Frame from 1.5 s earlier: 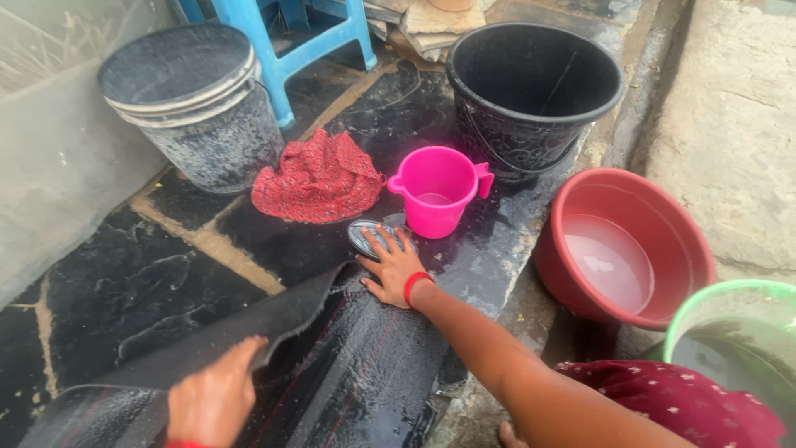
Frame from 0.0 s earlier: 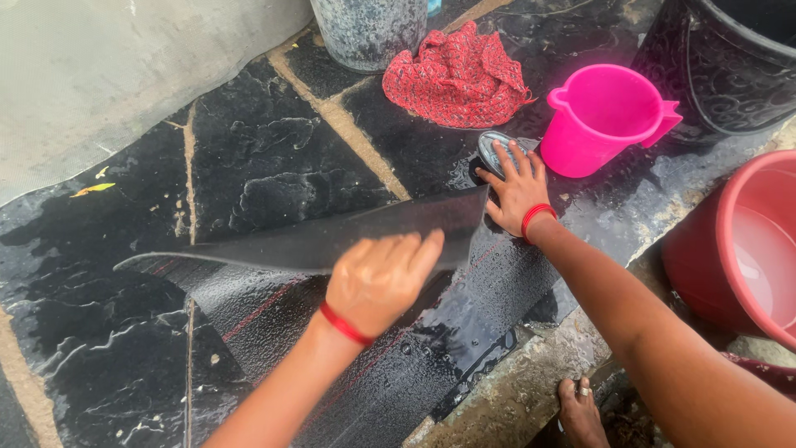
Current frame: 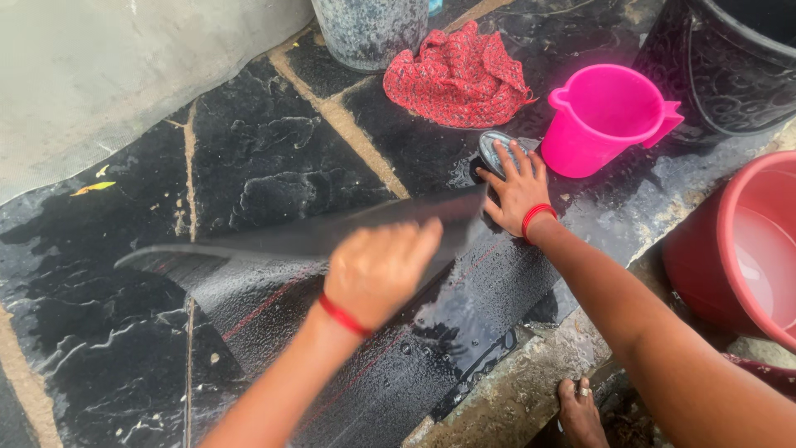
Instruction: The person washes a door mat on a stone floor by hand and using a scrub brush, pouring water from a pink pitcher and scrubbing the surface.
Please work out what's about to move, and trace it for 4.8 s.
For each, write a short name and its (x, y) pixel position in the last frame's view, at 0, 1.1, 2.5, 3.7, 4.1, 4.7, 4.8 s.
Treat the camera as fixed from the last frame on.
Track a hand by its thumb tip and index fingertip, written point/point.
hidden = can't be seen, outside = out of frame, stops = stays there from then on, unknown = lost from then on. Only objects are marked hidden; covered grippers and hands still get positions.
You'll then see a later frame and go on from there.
dark striped door mat: (342, 305) (361, 276) (293, 177) (300, 127) (304, 130) (307, 195) (289, 181)
left hand: (413, 238)/(425, 219) (196, 285)/(182, 282) (132, 272)/(129, 262) unknown
right hand: (486, 199)/(481, 170) (478, 194)/(477, 167) (492, 59)/(489, 56) (485, 83)/(492, 44) (481, 93)/(486, 58) (483, 131)/(481, 106) (484, 113)/(483, 86)

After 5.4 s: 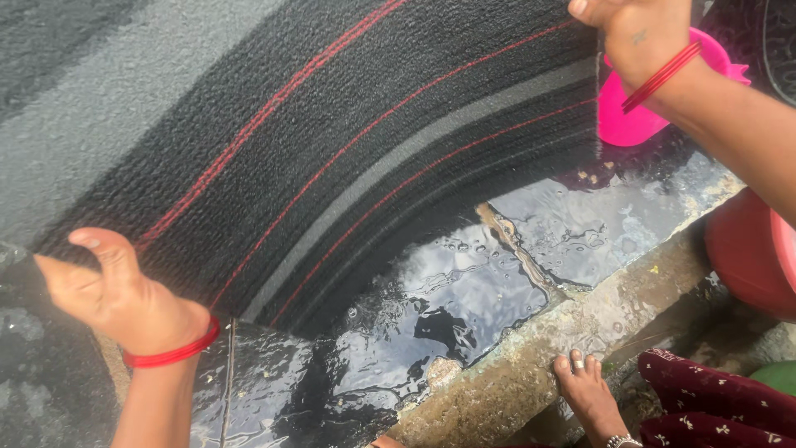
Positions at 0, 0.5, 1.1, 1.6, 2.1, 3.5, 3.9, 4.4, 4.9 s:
dark striped door mat: (286, 131) (293, 131) (279, 120) (283, 102) (274, 109) (360, 227) stops
left hand: (83, 227)/(43, 211) (102, 222)/(39, 203) (122, 209)/(84, 193) (108, 195)/(47, 189) (126, 200)/(89, 187) (308, 261)/(279, 230) stops
right hand: (565, 382)/(561, 361) (560, 374)/(554, 354) (560, 377)/(549, 353) (553, 371)/(549, 350) (549, 365)/(547, 347) (444, 212)/(450, 168) stops

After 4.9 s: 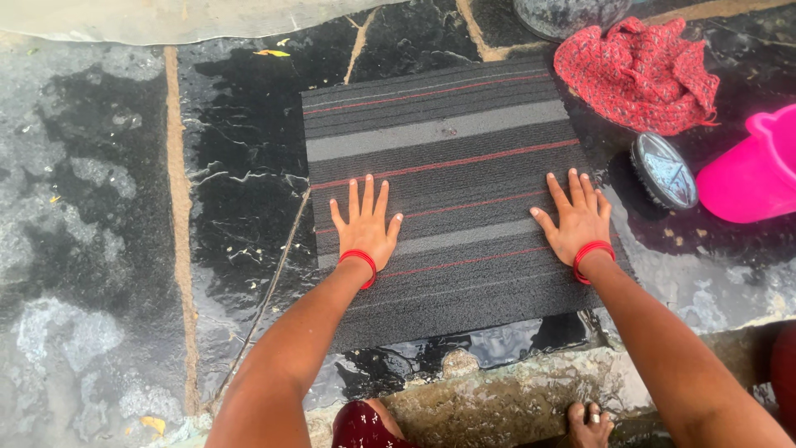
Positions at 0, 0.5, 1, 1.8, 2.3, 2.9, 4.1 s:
dark striped door mat: (453, 197) (450, 196) (450, 196) (447, 200) (440, 198) (439, 193) (444, 162)
left hand: (398, 215)/(384, 182) (398, 214)/(385, 180) (398, 214)/(384, 181) (396, 213)/(382, 179) (394, 212)/(381, 177) (403, 205)/(388, 170) (514, 218)/(485, 188)
right hand: (534, 211)/(551, 175) (534, 208)/(552, 173) (534, 209)/(552, 173) (532, 208)/(552, 171) (532, 207)/(554, 169) (533, 203)/(556, 163) (753, 204)/(773, 177)

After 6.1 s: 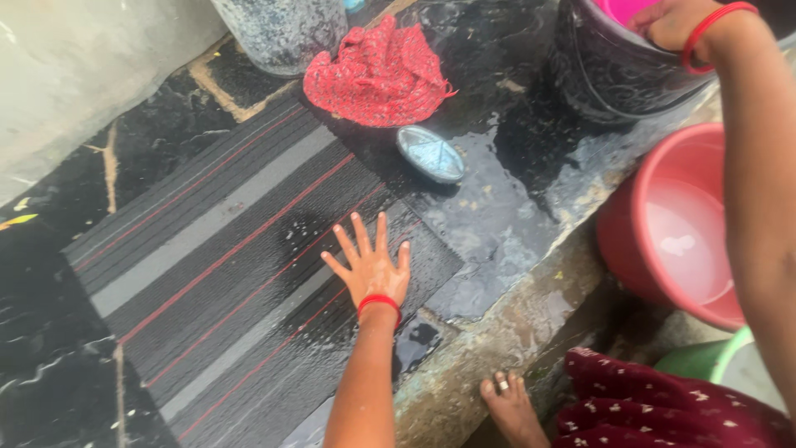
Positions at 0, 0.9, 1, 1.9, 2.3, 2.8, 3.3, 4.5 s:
dark striped door mat: (255, 280) (245, 259) (248, 256) (251, 274) (258, 271) (257, 273) (256, 273) (273, 278)
oval blue scrub brush: (430, 154) (430, 154) (430, 154) (430, 154) (430, 154) (430, 154) (430, 154) (414, 150)
pink plastic pitcher: (624, 12) hidden hidden (688, 224) (628, 235) (518, 256) (436, 216) (451, 186)
black plastic bucket: (634, 56) (510, 89) (510, 89) (510, 89) (510, 89) (510, 89) (510, 89) hidden
left hand: (404, 245)/(379, 214) (396, 244)/(370, 214) (395, 244)/(370, 214) (391, 242)/(365, 212) (392, 243)/(367, 214) (384, 239)/(360, 214) (379, 236)/(347, 215) (237, 218)/(223, 209)

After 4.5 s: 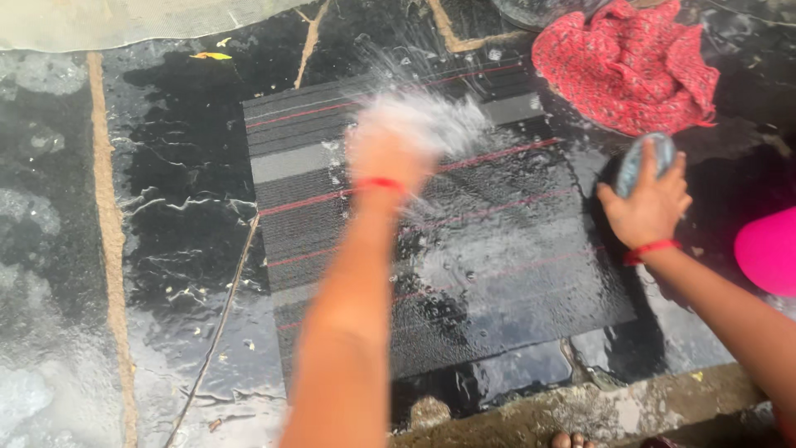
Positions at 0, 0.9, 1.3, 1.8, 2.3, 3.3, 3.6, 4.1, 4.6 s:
dark striped door mat: (429, 224) (431, 223) (420, 220) (419, 221) (420, 221) (418, 223) (422, 222) (416, 211) (418, 214)
oval blue scrub brush: (645, 163) (659, 166) (660, 163) (661, 163) (664, 163) (638, 168) (359, 315) (617, 250) (568, 291)
left hand: (428, 147)/(417, 131) (318, 247)/(309, 212) (320, 246)/(310, 211) (321, 247)/(312, 211) (321, 245)/(312, 210) (300, 252)/(285, 218) (279, 258)/(264, 228) (287, 252)/(277, 221) (279, 259)/(273, 228)
right hand: (593, 195)/(646, 145) (610, 183)/(673, 139) (612, 182)/(677, 137) (615, 181)/(679, 137) (618, 182)/(679, 137) (596, 198)/(639, 141) (346, 370)/(365, 307) (573, 263)/(634, 219) (554, 311)/(561, 291)

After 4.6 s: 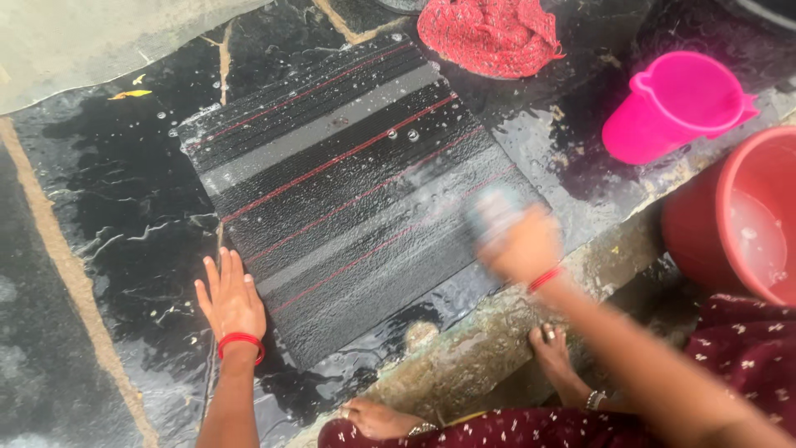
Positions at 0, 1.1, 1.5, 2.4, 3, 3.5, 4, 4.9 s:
dark striped door mat: (361, 199) (365, 194) (367, 198) (380, 194) (369, 199) (366, 203) (368, 208) (414, 230)
oval blue scrub brush: (495, 217) (295, 341) (477, 166) (264, 272) (493, 123) (483, 135) (493, 157) (314, 302)
left hand: (247, 275)/(233, 250) (254, 280)/(245, 256) (252, 282)/(243, 258) (255, 287)/(248, 264) (271, 282)/(248, 266) (259, 249)/(240, 258) (254, 247)/(227, 251) (276, 275)/(257, 245)
right hand: (491, 238)/(491, 221) (314, 367)/(287, 326) (461, 200)/(468, 187) (268, 299)/(246, 258) (475, 142)/(490, 114) (470, 145)/(498, 102) (483, 188)/(510, 128) (320, 332)/(294, 291)

